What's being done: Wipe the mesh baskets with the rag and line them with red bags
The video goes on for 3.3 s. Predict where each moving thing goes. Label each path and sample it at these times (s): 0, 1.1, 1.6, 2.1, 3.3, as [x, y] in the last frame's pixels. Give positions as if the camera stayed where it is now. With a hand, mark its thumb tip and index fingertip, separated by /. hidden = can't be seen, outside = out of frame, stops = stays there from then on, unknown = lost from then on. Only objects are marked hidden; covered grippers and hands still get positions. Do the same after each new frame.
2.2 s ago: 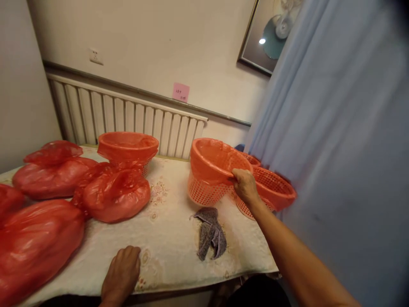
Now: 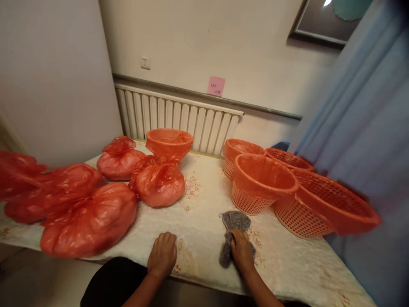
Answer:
pale pink mesh basket: [169, 147] [169, 147] [167, 148] [184, 138] [187, 220]
filled red plastic bag: [169, 142] [169, 142] [167, 143] [188, 131] [189, 212]
left hand: [171, 244]/[175, 245] [172, 217]/[176, 218] [174, 214]/[179, 215] [175, 215]/[179, 215] [151, 221]/[154, 216]
right hand: [236, 241]/[229, 234] [210, 203]/[208, 202] [174, 151]/[171, 147] [191, 140]/[192, 142] [224, 245]/[218, 238]

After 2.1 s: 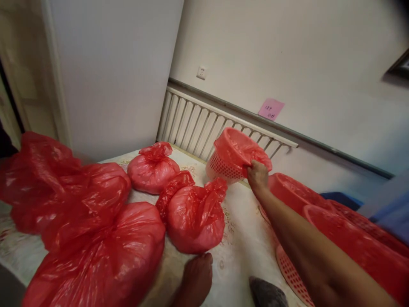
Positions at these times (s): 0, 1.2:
pale pink mesh basket: [235, 159] outside
filled red plastic bag: [242, 152] outside
left hand: [206, 266]/[211, 268] outside/[206, 301]
right hand: [249, 166]/[247, 168] outside

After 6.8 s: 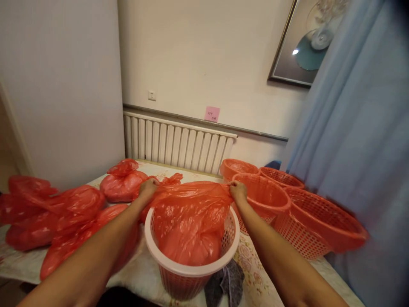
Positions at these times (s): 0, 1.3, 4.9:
filled red plastic bag: [191, 223] [193, 220] [228, 196]
left hand: [159, 185]/[158, 184] [168, 203]/[169, 199] [199, 219]/[192, 195]
right hand: [231, 186]/[227, 185] [223, 206]/[218, 192] unknown

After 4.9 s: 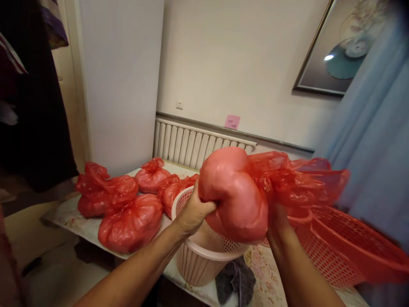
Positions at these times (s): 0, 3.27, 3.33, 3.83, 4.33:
filled red plastic bag: [246, 192] [150, 177] stops

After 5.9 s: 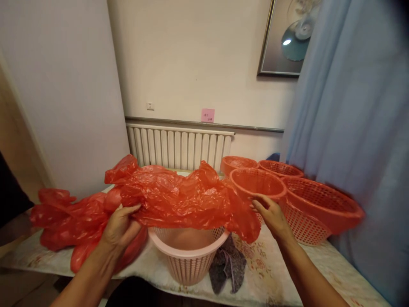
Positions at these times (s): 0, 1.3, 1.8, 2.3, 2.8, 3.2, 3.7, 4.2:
empty red plastic bag: [189, 200] [235, 192] [200, 218] [194, 225] [197, 224] [194, 225] [191, 229] [190, 225]
left hand: [144, 205]/[139, 188] [180, 202]/[179, 194] [170, 183]/[175, 191] unknown
right hand: [252, 201]/[250, 197] [264, 158]/[268, 159] [197, 186]/[193, 184] [189, 209]/[179, 203] [223, 197]/[224, 201] [220, 197]/[216, 199] [210, 207]/[206, 200] [226, 194]/[226, 192]

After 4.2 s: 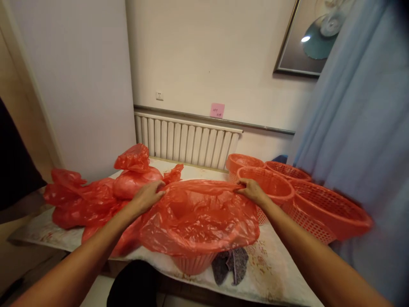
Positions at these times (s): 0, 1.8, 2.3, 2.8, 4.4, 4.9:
empty red plastic bag: [199, 217] hidden [197, 203] [198, 204] [195, 206] [194, 206]

